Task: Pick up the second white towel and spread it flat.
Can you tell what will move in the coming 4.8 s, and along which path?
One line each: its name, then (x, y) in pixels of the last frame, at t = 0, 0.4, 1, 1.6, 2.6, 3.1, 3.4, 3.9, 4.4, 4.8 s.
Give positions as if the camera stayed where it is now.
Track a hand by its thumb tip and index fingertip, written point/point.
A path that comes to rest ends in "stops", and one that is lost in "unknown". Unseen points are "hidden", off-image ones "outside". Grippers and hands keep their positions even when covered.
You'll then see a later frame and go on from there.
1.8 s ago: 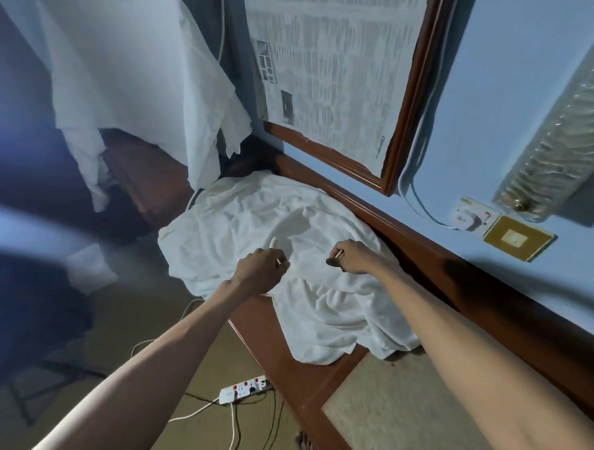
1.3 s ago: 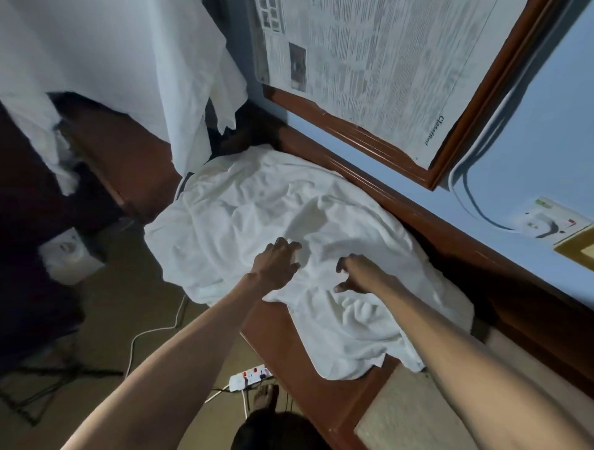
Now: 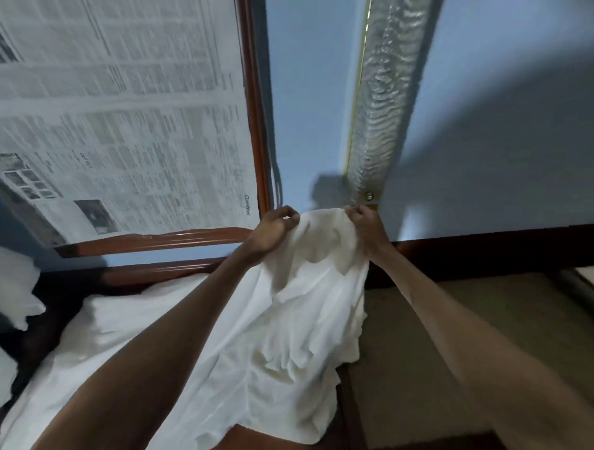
white towel: (283, 334) (380, 309) (548, 316) (524, 339) (458, 362) (469, 359) (487, 333) (513, 310) (536, 317) (534, 306)
left hand: (296, 220)/(298, 226) (433, 198)/(434, 206) outside (542, 235)/(550, 241) (485, 303)/(478, 297) (500, 299)/(490, 298) (506, 255)/(508, 260) (537, 205)/(536, 216) (571, 195)/(576, 212) (580, 188)/(580, 203)
right hand: (348, 210)/(346, 220) (500, 190)/(488, 195) outside outside (499, 313)/(493, 304) (503, 290)/(503, 294) (516, 244)/(521, 250) (550, 190)/(548, 186) (577, 186)/(580, 196) (582, 194)/(567, 185)

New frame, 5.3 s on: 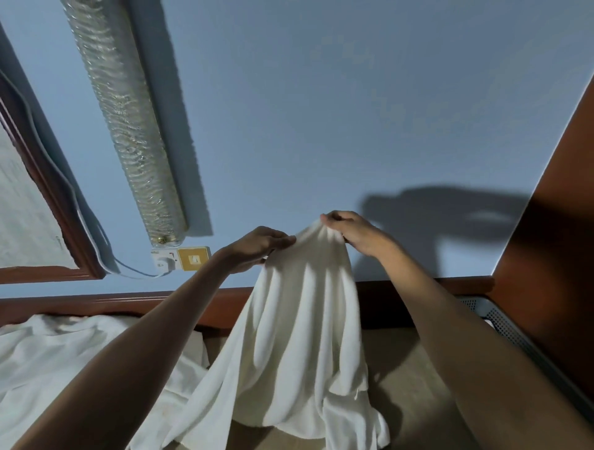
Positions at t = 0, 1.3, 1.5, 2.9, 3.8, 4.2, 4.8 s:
white towel: (297, 348) (282, 345) (283, 342) (277, 341) (304, 312) (295, 312) (310, 337)
left hand: (295, 240)/(294, 257) (288, 220)/(284, 234) (280, 221)/(281, 236) (275, 208)/(276, 220) (240, 219)/(241, 223) (245, 184)/(250, 195) (298, 190)/(300, 178)
right hand: (321, 217)/(324, 227) (292, 235)/(297, 239) (303, 206)/(309, 213) (284, 216)/(288, 225) (364, 186)/(367, 200) (351, 188)/(360, 194) (320, 206)/(315, 206)

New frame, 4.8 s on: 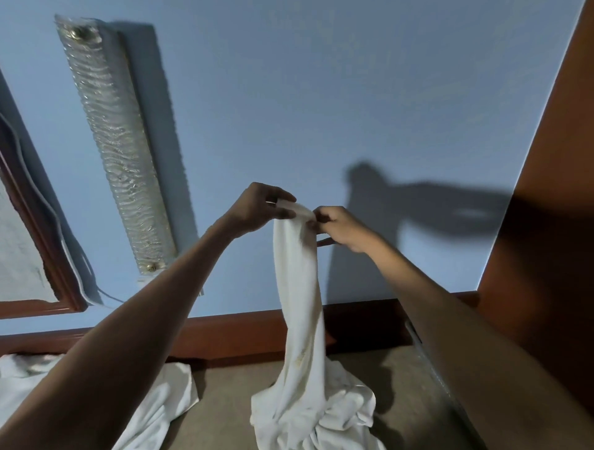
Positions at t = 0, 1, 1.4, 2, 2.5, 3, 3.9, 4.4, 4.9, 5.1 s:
white towel: (308, 362) (297, 350) (295, 345) (299, 338) (279, 322) (285, 334) (282, 337) (273, 332) (268, 326) (267, 328)
left hand: (291, 215)/(292, 203) (260, 186)/(258, 196) (229, 177)/(231, 189) (268, 218)/(273, 225) (250, 223)/(245, 224) (249, 196)/(248, 214) (279, 233)/(273, 246) (263, 208)/(257, 224) (259, 192)/(253, 211) (269, 200)/(267, 213)
right hand: (312, 229)/(308, 229) (288, 209)/(303, 227) (303, 241)/(307, 248) (281, 223)/(285, 226) (279, 212)/(292, 228) (293, 241)/(301, 249) (288, 232)/(293, 236) (290, 236)/(297, 237) (281, 232)/(282, 236) (279, 216)/(274, 218)

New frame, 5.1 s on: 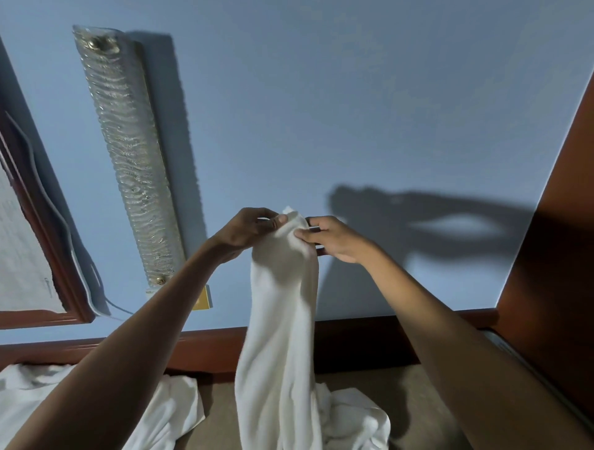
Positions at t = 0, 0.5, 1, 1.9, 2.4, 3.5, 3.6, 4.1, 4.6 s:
white towel: (283, 353) (294, 355) (297, 349) (303, 388) (293, 398) (286, 389) (293, 384) (300, 370) (287, 364)
left hand: (287, 216)/(284, 228) (264, 206)/(260, 216) (210, 218)/(209, 228) (282, 263)/(272, 275) (249, 314)/(239, 306) (261, 297)/(249, 295) (275, 311)/(269, 284) (293, 266)/(270, 279) (279, 294)/(270, 269)
right hand: (297, 232)/(291, 234) (296, 235)/(296, 243) (320, 265)/(316, 269) (311, 335)/(318, 334) (304, 324)/(310, 339) (309, 290)/(308, 296) (300, 277)/(303, 285) (312, 292)/(313, 295) (305, 270)/(303, 276)

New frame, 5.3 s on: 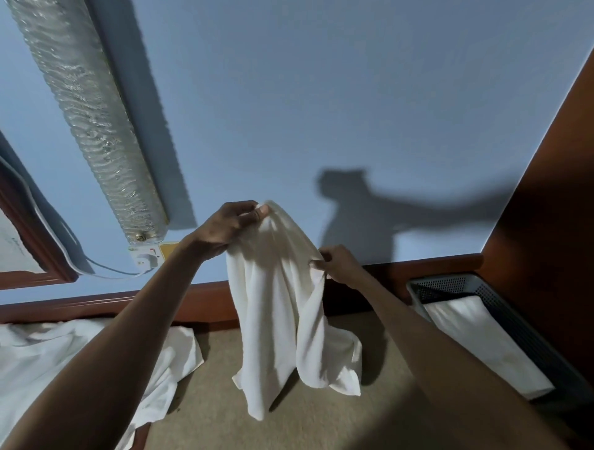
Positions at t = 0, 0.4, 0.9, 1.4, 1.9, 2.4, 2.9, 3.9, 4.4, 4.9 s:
white towel: (281, 306) (282, 318) (291, 309) (288, 319) (267, 345) (264, 334) (263, 298) (234, 311) (287, 376) outside
left hand: (272, 207)/(259, 228) (285, 252)/(288, 248) (282, 203)/(275, 217) (250, 226)/(252, 222) (280, 282)/(276, 269) (260, 238)/(261, 240) (245, 164)/(250, 165) (53, 159)/(63, 146) outside outside
right hand: (311, 266)/(317, 269) (286, 219)/(317, 225) (350, 262)/(355, 263) (337, 282)/(341, 280) (295, 260)/(286, 255) (279, 239)/(276, 258) (267, 182)/(296, 197) (346, 217)/(381, 214) (439, 225)/(448, 209) (581, 188)/(581, 178)

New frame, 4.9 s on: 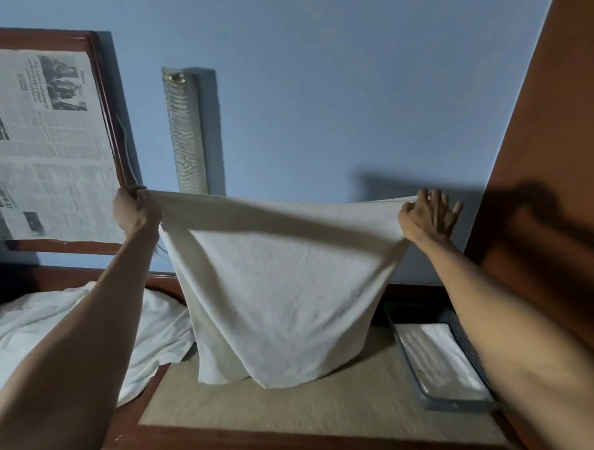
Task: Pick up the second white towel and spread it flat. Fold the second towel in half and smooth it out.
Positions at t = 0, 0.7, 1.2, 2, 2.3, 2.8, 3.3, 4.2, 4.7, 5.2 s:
white towel: (283, 283) (299, 414) (288, 449) (293, 351) (293, 358) (296, 372) (294, 378) (294, 378) (294, 378) (298, 385)
left hand: (137, 198)/(142, 190) (136, 243)/(144, 233) (166, 351)/(171, 344) (220, 290)/(219, 286) (225, 299)/(227, 293) (238, 312)/(234, 307) (305, 329)/(302, 318) (290, 337)/(290, 324) (254, 319)/(252, 315) (225, 351)/(215, 353)
right hand: (413, 205)/(422, 202) (459, 249)/(459, 245) (413, 347)/(423, 344) (363, 292)/(366, 298) (357, 302)/(358, 306) (349, 319)/(353, 318) (318, 334)/(319, 326) (314, 327)/(318, 319) (310, 329)/(317, 322) (276, 345)/(283, 338)

